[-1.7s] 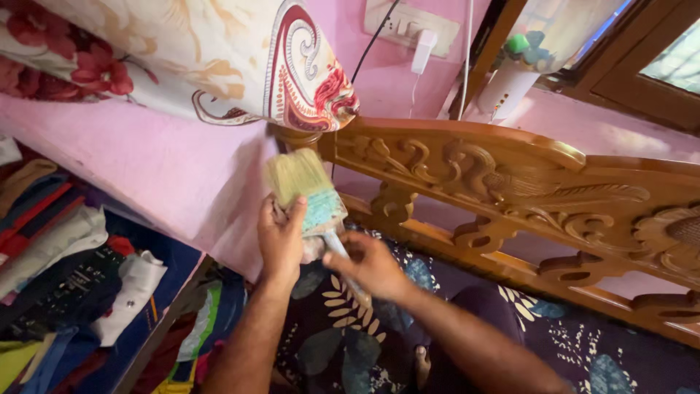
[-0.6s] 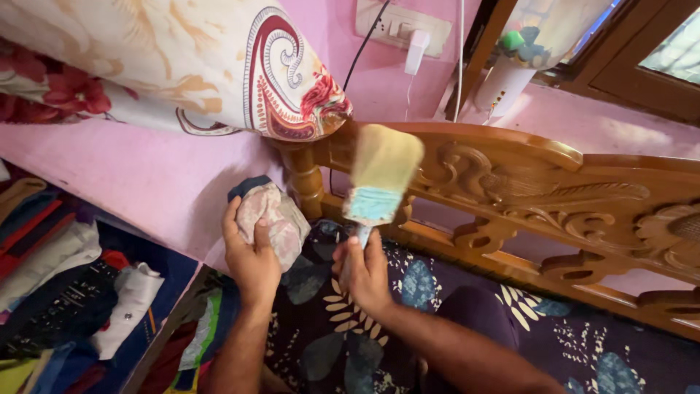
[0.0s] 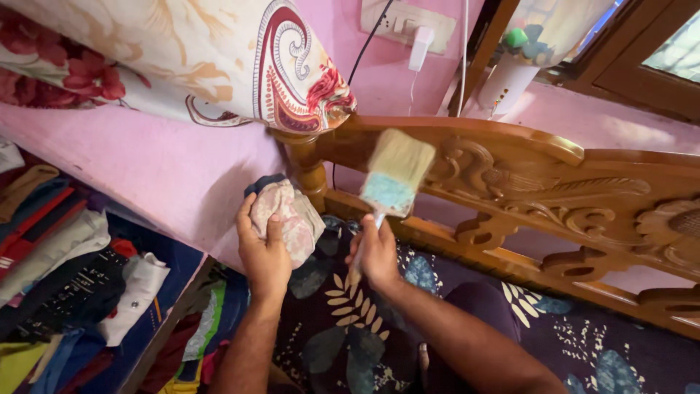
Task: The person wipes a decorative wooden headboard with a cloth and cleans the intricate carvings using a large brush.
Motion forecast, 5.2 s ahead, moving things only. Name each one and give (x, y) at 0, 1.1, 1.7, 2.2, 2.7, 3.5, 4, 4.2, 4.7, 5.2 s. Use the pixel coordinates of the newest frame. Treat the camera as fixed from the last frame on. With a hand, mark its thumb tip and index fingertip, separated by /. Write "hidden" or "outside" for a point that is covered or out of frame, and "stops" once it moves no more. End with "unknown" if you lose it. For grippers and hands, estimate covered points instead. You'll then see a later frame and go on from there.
large paint brush: (388, 193) (369, 204) (383, 199) (407, 200) (395, 201) (486, 216) (434, 212) (450, 225) (453, 230) (454, 204)
pink patterned cloth with blue trim: (285, 218) (298, 214) (298, 216) (302, 213) (306, 214) (318, 215) (322, 215) stops
left hand: (276, 215)/(253, 196) (286, 214)/(265, 194) (286, 216)/(268, 193) (287, 215)/(271, 192) (291, 215)/(275, 191) (303, 216)/(287, 192) (305, 216)/(290, 192) (307, 217)/(291, 193) (308, 218)/(293, 194) (314, 218)/(298, 193)
right hand: (368, 215)/(361, 224) (369, 231)/(357, 240) (378, 231)/(365, 237) (393, 233)/(380, 232) (396, 228)/(378, 231) (469, 248)/(450, 235) (425, 245)/(411, 241) (432, 247)/(419, 243) (436, 249)/(422, 246) (439, 241)/(427, 236)

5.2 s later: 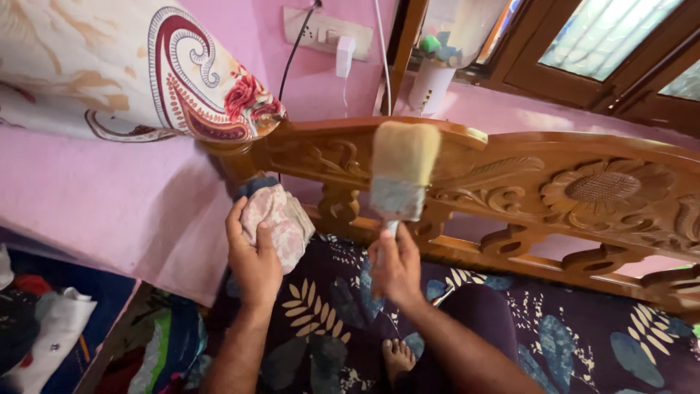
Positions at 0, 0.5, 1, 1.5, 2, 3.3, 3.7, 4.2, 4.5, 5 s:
large paint brush: (397, 197) (391, 197) (424, 203) (399, 206) (386, 203) (432, 192) (400, 194) (394, 193) (398, 197) (383, 198)
pink patterned cloth with blue trim: (276, 222) (281, 225) (282, 224) (286, 223) (298, 222) (344, 115) (331, 104) (314, 120) (330, 138) (322, 125)
left hand: (262, 225)/(243, 201) (269, 226)/(251, 202) (269, 225)/(250, 201) (271, 225)/(254, 201) (284, 223)/(267, 200) (361, 136)/(357, 119) (336, 105)/(322, 105) (328, 131)/(308, 114) (370, 161)/(345, 139) (344, 141)/(319, 120)
right hand: (388, 233)/(376, 231) (390, 233)/(373, 231) (407, 234)/(393, 230) (392, 237)/(380, 234) (384, 243)/(391, 224) (422, 239)/(425, 212) (396, 243)/(401, 218) (389, 240)/(392, 219) (391, 243)/(396, 222) (381, 242)/(385, 220)

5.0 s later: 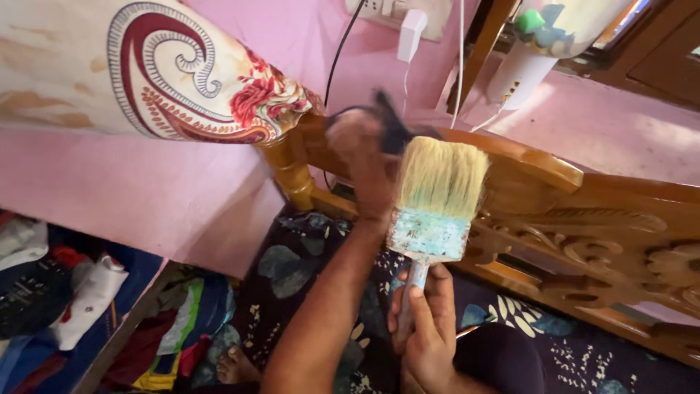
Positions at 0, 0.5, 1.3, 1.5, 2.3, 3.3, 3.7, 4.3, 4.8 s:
large paint brush: (429, 234) (428, 238) (448, 246) (447, 245) (526, 278) (604, 298) (652, 338) (607, 317) (532, 316)
pink patterned cloth with blue trim: (372, 129) (367, 130) (462, 139) (454, 134) (543, 164) (495, 163) (452, 165) (455, 204) (452, 208)
left hand: (395, 150)/(369, 124) (409, 149)/(386, 117) (474, 150)/(458, 138) (461, 143)/(446, 126) (579, 188)/(576, 161) (513, 165)/(503, 138) (470, 183)/(462, 151) (461, 229)/(454, 194) (454, 227)/(449, 192)
right hand: (415, 290)/(427, 261) (416, 291)/(426, 263) (420, 292)/(424, 270) (422, 290)/(423, 270) (500, 312)/(486, 305) (597, 337)/(570, 348) (626, 372)/(599, 364) (587, 371)/(575, 346) (527, 360)/(510, 349)

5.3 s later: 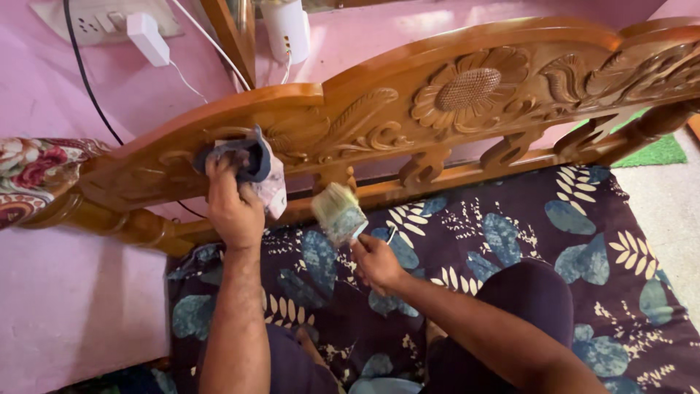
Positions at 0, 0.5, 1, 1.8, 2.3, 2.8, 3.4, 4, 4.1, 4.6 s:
large paint brush: (347, 224) (345, 223) (358, 228) (371, 222) (380, 213) (375, 217) (387, 198) (345, 225) (346, 212) (378, 182)
pink patterned cloth with blue trim: (249, 167) (251, 167) (256, 169) (265, 171) (265, 170) (265, 168) (265, 171) stops
right hand: (350, 237)/(349, 252) (354, 241)/(347, 245) (360, 246)/(361, 257) (380, 240)/(383, 245) (387, 229)/(394, 219) (384, 230)/(387, 216) (404, 228)/(407, 205) (372, 253)/(365, 225) (375, 244)/(373, 219) (389, 218)/(398, 191)

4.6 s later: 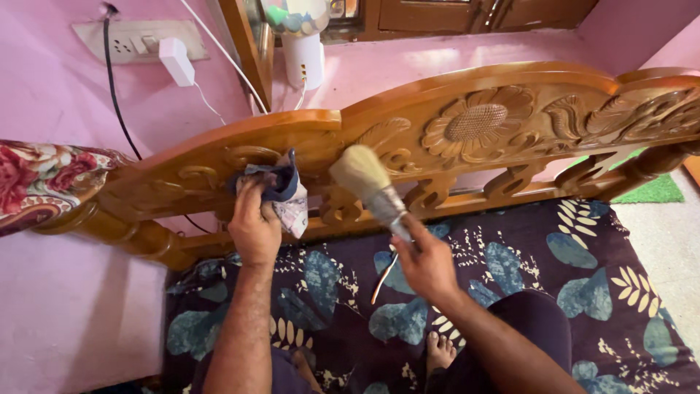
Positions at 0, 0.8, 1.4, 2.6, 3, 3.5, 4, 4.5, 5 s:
large paint brush: (386, 206) (393, 191) (440, 177) (416, 196) (434, 194) (400, 209) (411, 207) (422, 211) (427, 216)
pink patterned cloth with blue trim: (280, 193) (281, 188) (286, 189) (300, 184) (304, 183) (301, 194) (300, 194) (302, 192) (310, 189)
left hand: (264, 201)/(267, 178) (266, 189)/(264, 175) (272, 190)/(268, 176) (296, 198)/(294, 177) (293, 187)/(278, 175) (292, 196)/(268, 182) (289, 194)/(276, 187) (297, 197)/(277, 186) (304, 198)/(287, 187)
right hand: (395, 241)/(405, 215) (399, 232)/(396, 215) (436, 219)/(432, 204) (415, 234)/(425, 211) (433, 230)/(433, 210) (406, 245)/(398, 242) (426, 238)/(412, 237) (430, 240)/(417, 234) (433, 238)/(420, 237)

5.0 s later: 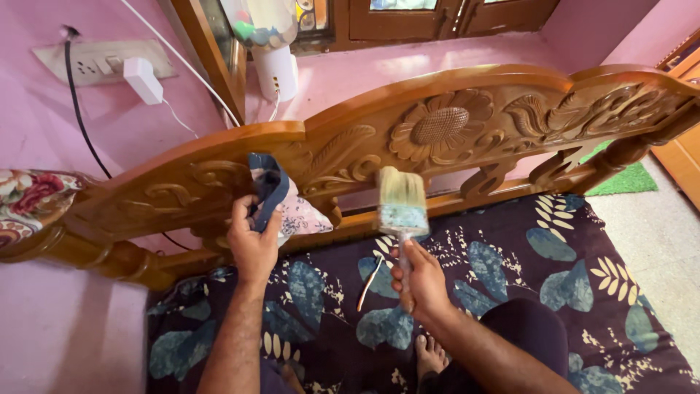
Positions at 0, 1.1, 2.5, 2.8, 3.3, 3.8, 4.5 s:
large paint brush: (402, 219) (398, 209) (418, 175) (465, 163) (504, 154) (461, 160) (378, 239)
pink patterned cloth with blue trim: (283, 200) (285, 201) (297, 197) (293, 197) (293, 198) (296, 200) (408, 99)
left hand: (278, 209)/(260, 199) (278, 210)/(262, 200) (290, 209)/(273, 196) (288, 209)/(271, 198) (287, 209)/(271, 197) (286, 211)/(271, 199) (413, 104)/(395, 70)
right hand: (409, 241)/(397, 240) (394, 251)/(411, 216) (433, 219)/(426, 184) (467, 213)/(470, 178) (490, 196)/(499, 167) (469, 205)/(465, 174) (392, 262)/(383, 249)

